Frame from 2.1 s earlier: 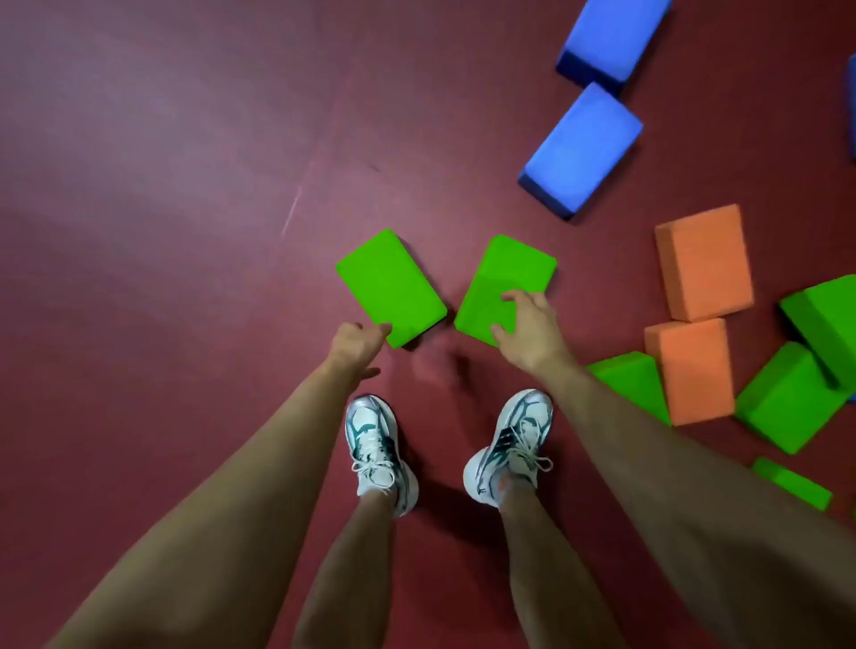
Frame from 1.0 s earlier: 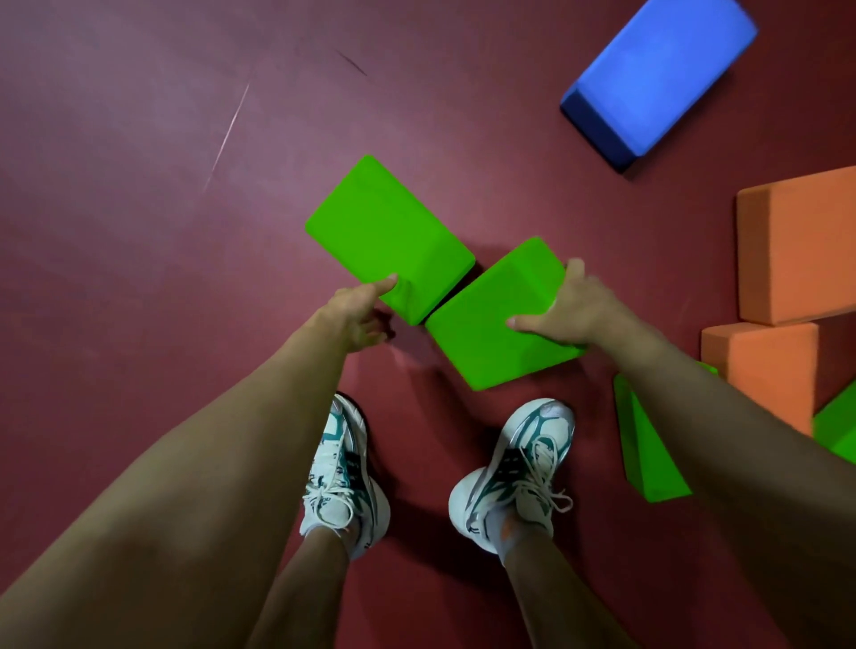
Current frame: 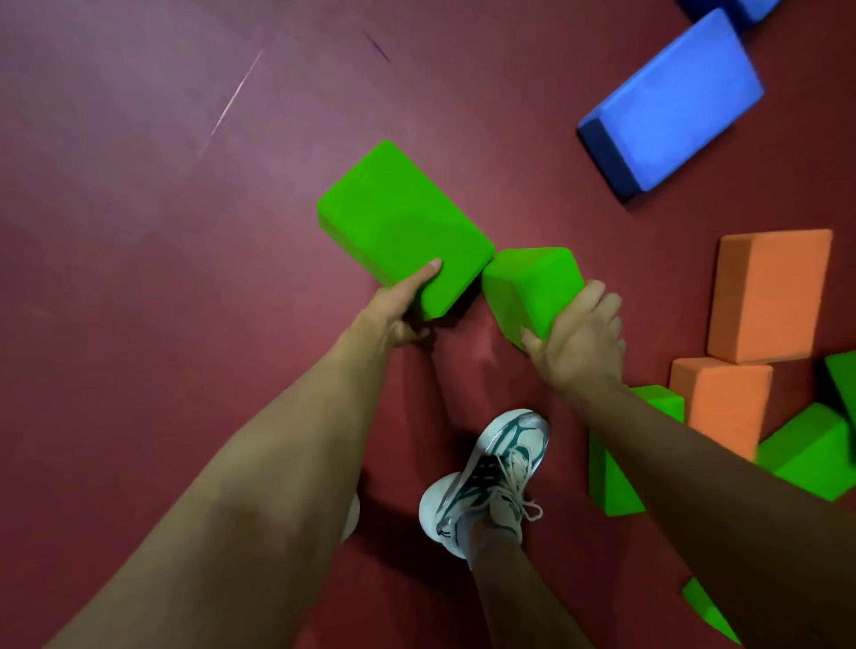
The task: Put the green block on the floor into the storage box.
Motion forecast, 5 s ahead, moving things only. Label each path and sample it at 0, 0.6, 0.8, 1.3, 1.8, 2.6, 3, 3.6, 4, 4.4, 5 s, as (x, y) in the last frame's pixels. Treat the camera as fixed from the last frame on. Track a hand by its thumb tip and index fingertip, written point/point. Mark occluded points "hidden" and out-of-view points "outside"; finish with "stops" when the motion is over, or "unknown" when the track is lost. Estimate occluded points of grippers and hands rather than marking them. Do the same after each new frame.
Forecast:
green foam block: (405, 227) (99, 588) outside outside outside outside outside outside outside outside outside
green foam block: (535, 292) (377, 415) outside outside outside outside outside outside outside outside outside
left hand: (449, 262)/(436, 271) (144, 603)/(31, 556) outside outside outside outside outside outside outside outside outside
right hand: (517, 331)/(585, 295) (414, 504)/(373, 365) outside/(150, 632) outside outside outside outside outside outside outside outside

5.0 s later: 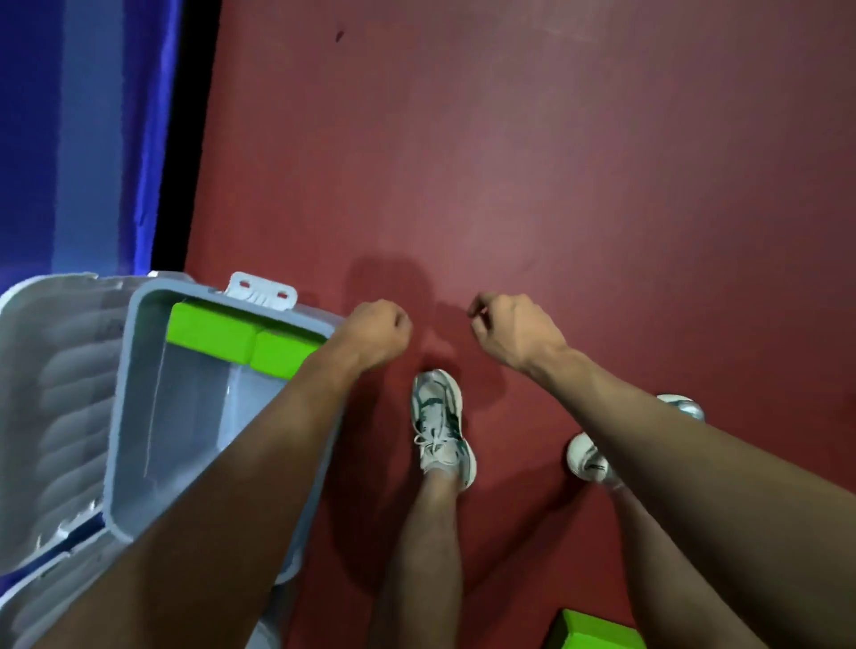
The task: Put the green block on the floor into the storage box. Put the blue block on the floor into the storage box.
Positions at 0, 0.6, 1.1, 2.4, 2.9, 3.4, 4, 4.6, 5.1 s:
left hand: (399, 322)/(404, 336) outside outside outside outside outside unknown
right hand: (477, 319)/(475, 315) outside outside outside outside outside unknown

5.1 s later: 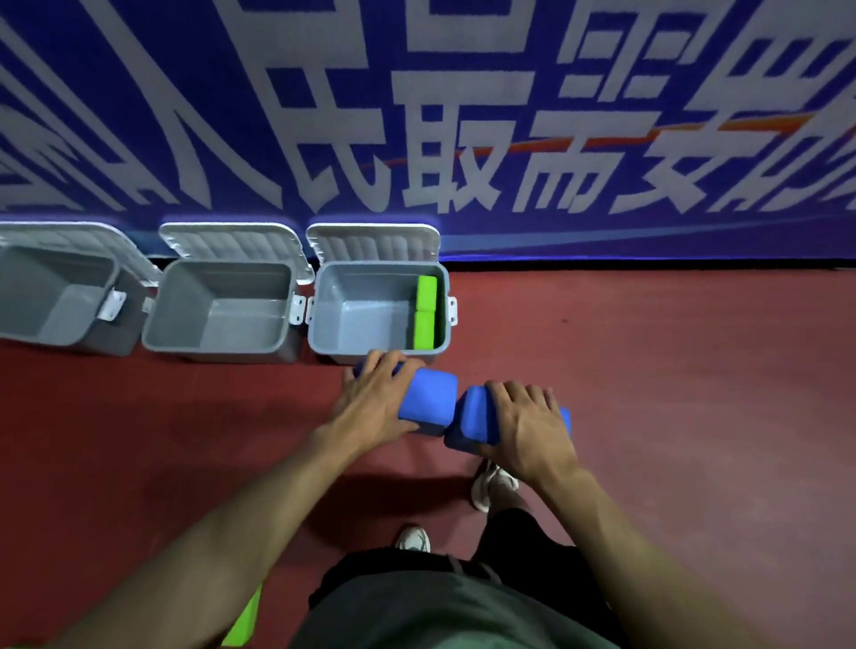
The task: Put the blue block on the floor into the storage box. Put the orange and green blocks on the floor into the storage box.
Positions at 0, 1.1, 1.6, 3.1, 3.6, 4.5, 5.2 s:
blue foam block: (412, 397) (360, 279) (397, 316) (402, 328) stops
blue foam block: (498, 419) (386, 227) (401, 279) (405, 299) stops
left hand: (418, 430)/(421, 365) (373, 288)/(347, 288) (412, 324)/(391, 323) (382, 439)/(378, 435) (367, 638)/(371, 636) outside outside
right hand: (465, 446)/(491, 395) (407, 236)/(394, 221) (419, 285)/(396, 282) (360, 393)/(356, 399) (336, 527)/(336, 533) (293, 640)/(296, 631) outside/(343, 611)

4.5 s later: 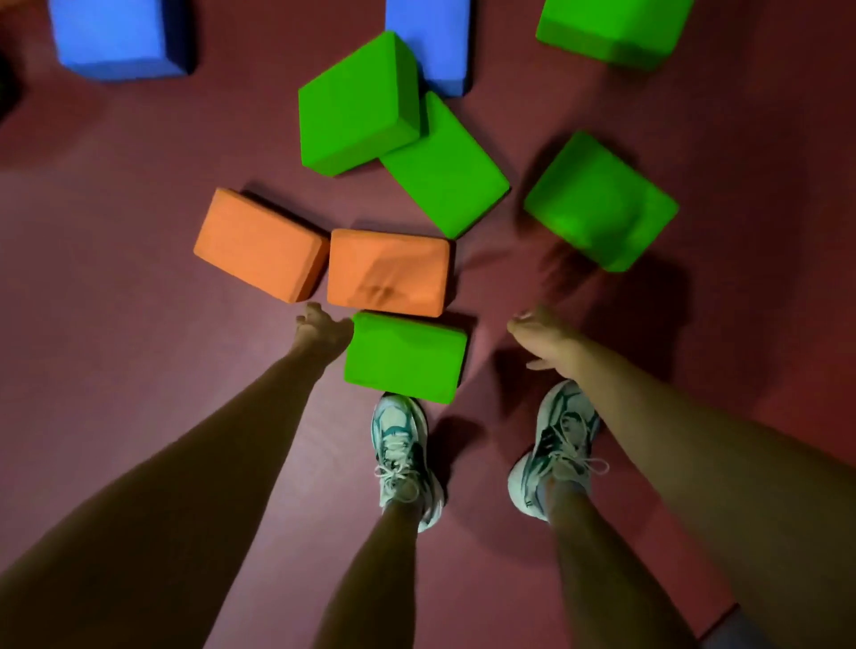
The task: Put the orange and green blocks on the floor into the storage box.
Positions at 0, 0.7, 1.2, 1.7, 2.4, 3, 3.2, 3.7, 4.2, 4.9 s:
orange foam block: (388, 272) (388, 269) (372, 273) (551, 453) outside outside outside outside outside outside
green foam block: (405, 356) (397, 355) (448, 388) (627, 499) outside outside outside outside outside outside
left hand: (344, 322)/(314, 312) (366, 289)/(354, 295) (360, 315)/(324, 254) (499, 476)/(523, 398) outside outside outside outside outside outside
right hand: (508, 321)/(513, 319) (422, 352)/(470, 343) (453, 406)/(506, 365) (606, 518)/(645, 457) outside outside outside outside outside outside

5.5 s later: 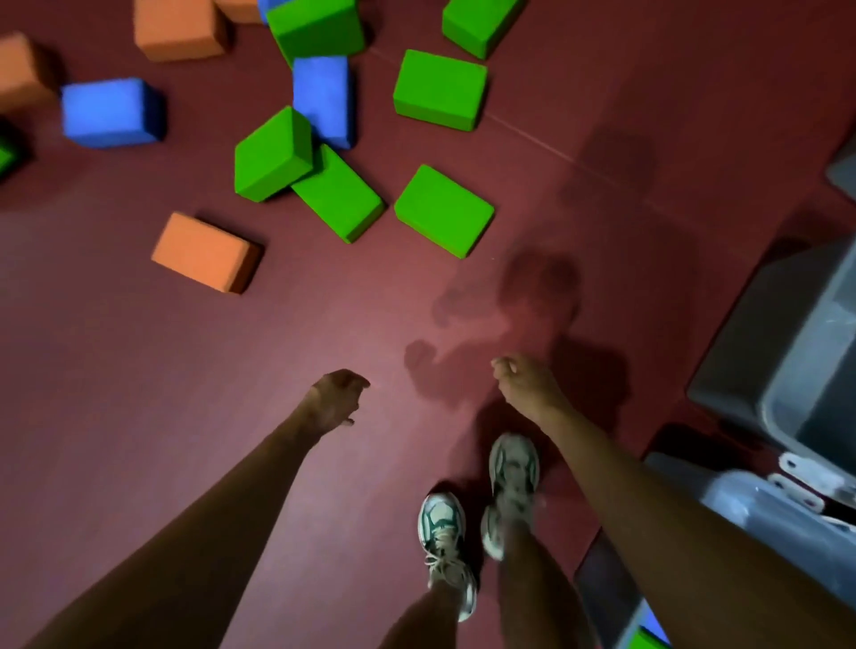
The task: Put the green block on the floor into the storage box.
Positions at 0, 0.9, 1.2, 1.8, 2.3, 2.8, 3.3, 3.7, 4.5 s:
green foam block: (338, 194) (338, 194) (338, 194) (334, 197) (340, 196) (405, 226) (535, 279) (634, 369) (832, 601)
green foam block: (444, 210) (444, 210) (444, 210) (441, 214) (442, 201) (528, 192) (616, 324) (703, 439) outside
left hand: (355, 383)/(365, 387) (358, 209)/(353, 220) (361, 208)/(352, 231) (355, 202)/(353, 224) (350, 188)/(359, 217) (407, 211)/(366, 187) (549, 286)/(548, 239) (661, 396)/(672, 338) outside
right hand: (500, 361)/(494, 374) (464, 215)/(467, 229) (449, 222)/(465, 243) (441, 210)/(463, 238) (440, 197)/(467, 222) (528, 213)/(559, 172) (619, 359)/(643, 301) (709, 471)/(734, 422) outside

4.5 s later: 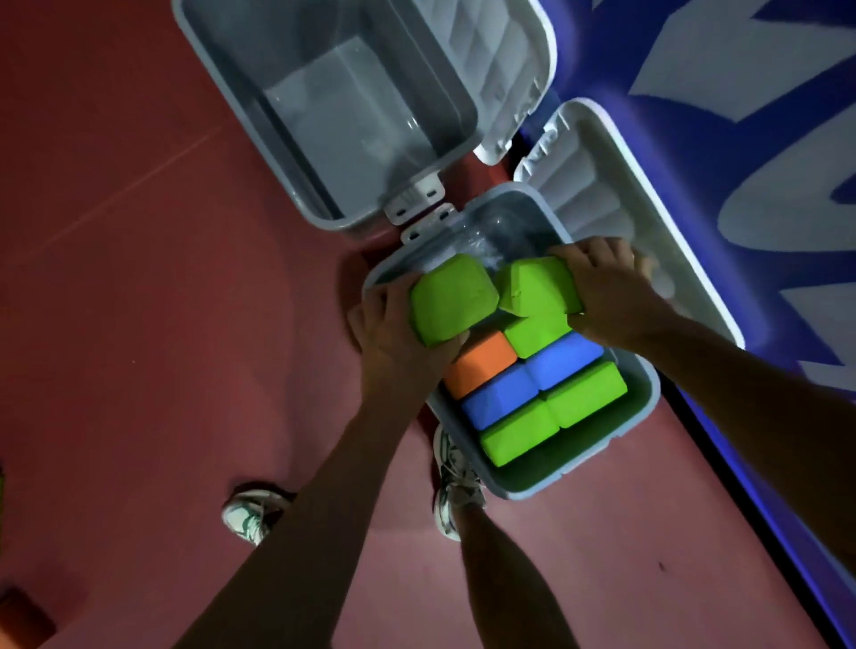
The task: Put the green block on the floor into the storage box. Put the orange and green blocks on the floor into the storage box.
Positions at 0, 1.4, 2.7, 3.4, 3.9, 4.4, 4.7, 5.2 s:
green foam block: (449, 298) (455, 330) hidden hidden hidden hidden hidden hidden
green foam block: (546, 286) (519, 293) hidden hidden hidden hidden hidden hidden
orange foam block: (14, 644) (14, 644) (14, 644) (14, 644) (14, 644) (9, 647) outside outside
left hand: (466, 333)/(418, 281) (447, 343)/(448, 305) outside outside outside outside/(9, 640) outside outside
right hand: (575, 330)/(556, 257) (507, 306)/(507, 268) outside outside outside outside outside outside

